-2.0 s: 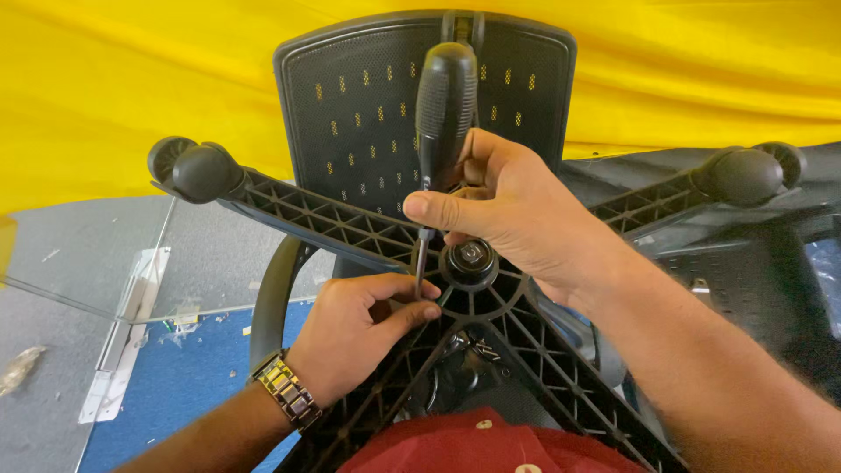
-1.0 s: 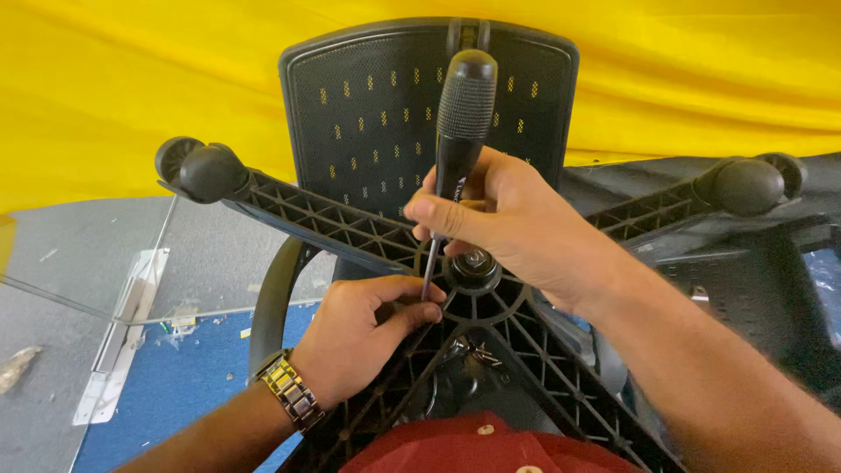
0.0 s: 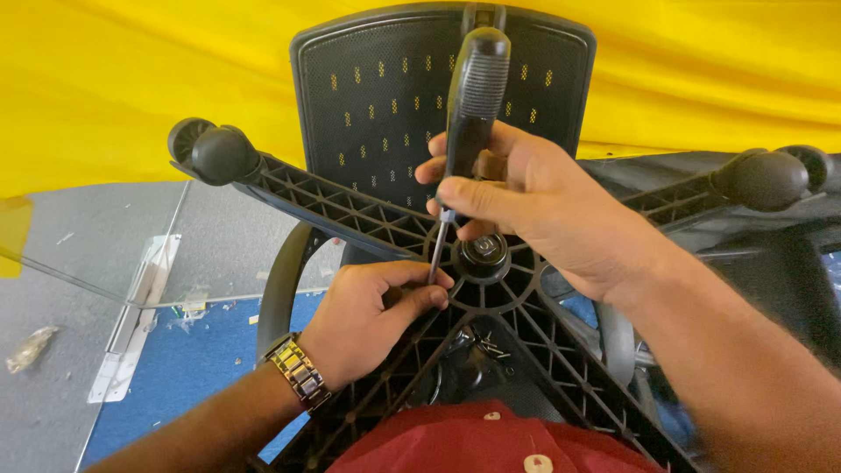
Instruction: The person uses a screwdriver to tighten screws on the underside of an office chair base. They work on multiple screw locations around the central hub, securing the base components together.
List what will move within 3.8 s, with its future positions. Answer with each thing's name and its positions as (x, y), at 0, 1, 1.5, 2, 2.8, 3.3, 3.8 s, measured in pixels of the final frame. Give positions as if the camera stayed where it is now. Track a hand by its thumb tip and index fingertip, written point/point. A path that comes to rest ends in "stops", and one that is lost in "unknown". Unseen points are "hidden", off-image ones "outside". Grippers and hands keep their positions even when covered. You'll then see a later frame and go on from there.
right hand: (444, 192)/(430, 157) (438, 210)/(412, 167) (432, 204)/(405, 173) (444, 196)/(421, 167) (445, 191)/(431, 162) (439, 192)/(424, 165) (426, 196)/(418, 164)

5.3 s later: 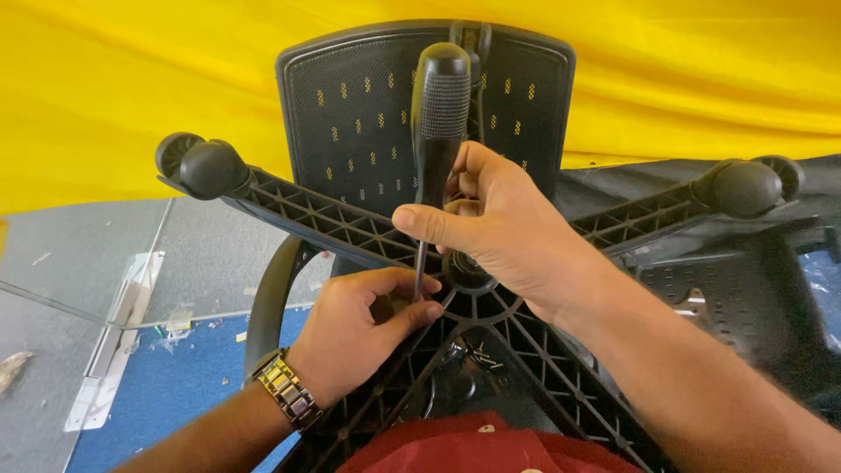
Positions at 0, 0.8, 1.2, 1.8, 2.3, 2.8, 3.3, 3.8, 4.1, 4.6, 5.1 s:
black-handled screwdriver: (435, 155) (453, 154) (468, 162) (445, 157) (458, 162) (446, 160) (447, 160) (471, 167) (464, 160) (448, 161) (459, 163)
left hand: (429, 311)/(432, 290) (425, 307)/(429, 285) (428, 305)/(435, 293) (430, 316)/(428, 300) (428, 313)/(427, 300) (431, 310)/(435, 304) (432, 310)/(434, 300) (437, 324)/(432, 308) (433, 313)/(428, 298) (439, 321)/(431, 311) (439, 319)/(436, 309)
right hand: (403, 214)/(412, 178) (439, 193)/(424, 178) (436, 204)/(412, 174) (437, 215)/(411, 181) (432, 222)/(416, 176) (424, 214)/(404, 177) (438, 219)/(411, 189) (428, 224)/(431, 192) (447, 208)/(426, 171) (432, 221)/(431, 198) (430, 236)/(427, 207)

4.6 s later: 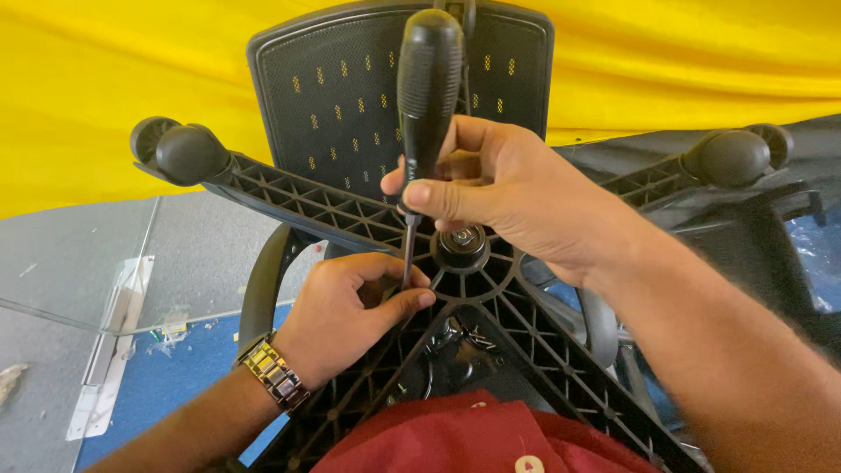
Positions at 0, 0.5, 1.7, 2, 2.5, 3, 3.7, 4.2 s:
black-handled screwdriver: (423, 131) (435, 134) (429, 134) (434, 133) (437, 129) (442, 137) (434, 137) (446, 140)
right hand: (409, 194)/(409, 172) (409, 210)/(406, 182) (408, 212)/(404, 176) (407, 206)/(409, 178) (417, 196)/(397, 139) (408, 196)/(407, 173) (405, 195)/(403, 176) (416, 199)/(422, 167)

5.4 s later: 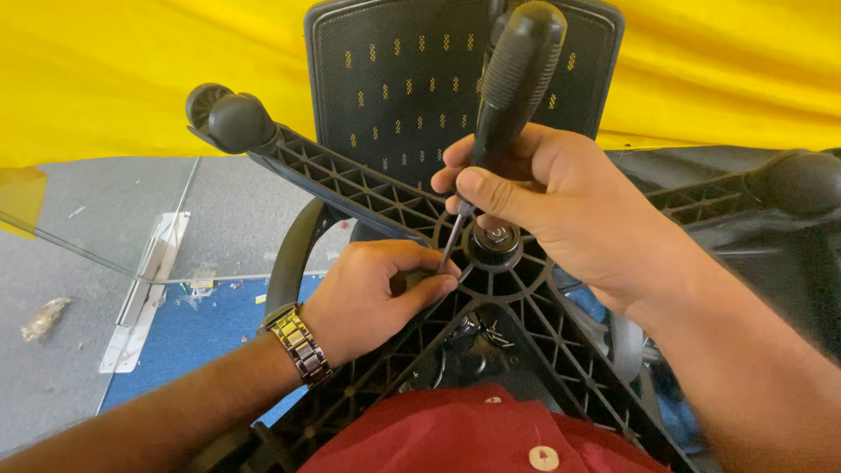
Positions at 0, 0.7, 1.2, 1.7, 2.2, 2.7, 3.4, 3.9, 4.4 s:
black-handled screwdriver: (498, 126) (491, 125) (496, 125) (492, 125) (487, 123) (497, 125) (500, 124) (482, 118) (473, 118)
right hand: (466, 180)/(451, 169) (451, 197)/(452, 168) (456, 189)/(439, 150) (476, 165)/(443, 143) (458, 187)/(437, 157) (459, 177)/(452, 163) (463, 182)/(447, 154) (454, 190)/(435, 141) (445, 197)/(443, 160)

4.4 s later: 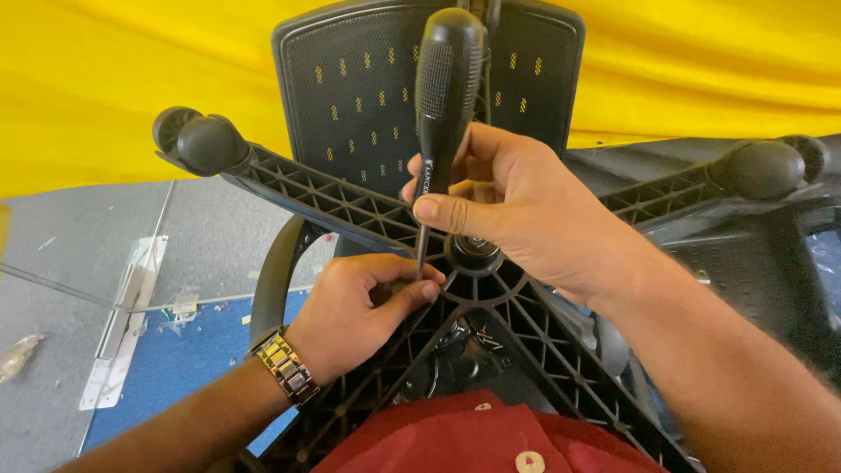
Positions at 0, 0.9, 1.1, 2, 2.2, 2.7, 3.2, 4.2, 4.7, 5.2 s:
black-handled screwdriver: (439, 131) (444, 132) (445, 135) (460, 134) (455, 134) (461, 136) (460, 139) (453, 138) (451, 137) (441, 134)
right hand: (417, 209)/(414, 173) (418, 201)/(413, 171) (421, 187)/(403, 165) (428, 201)/(426, 182) (436, 194)/(425, 175) (441, 193)/(431, 174) (427, 204)/(429, 180) (424, 199)/(422, 175) (425, 198)/(417, 180) (432, 185)/(408, 167)

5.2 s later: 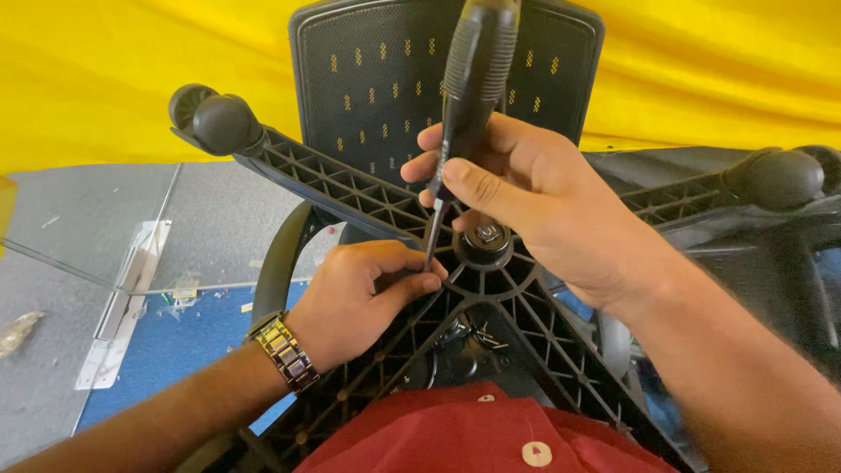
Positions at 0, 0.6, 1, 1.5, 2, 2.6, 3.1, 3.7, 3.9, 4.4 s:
right hand: (452, 170)/(427, 152) (448, 170)/(429, 159) (447, 183)/(424, 163) (446, 195)/(440, 168) (427, 199)/(430, 162) (428, 208)/(432, 163) (433, 193)/(432, 167) (452, 185)/(435, 156) (443, 195)/(438, 164) (452, 193)/(445, 172)

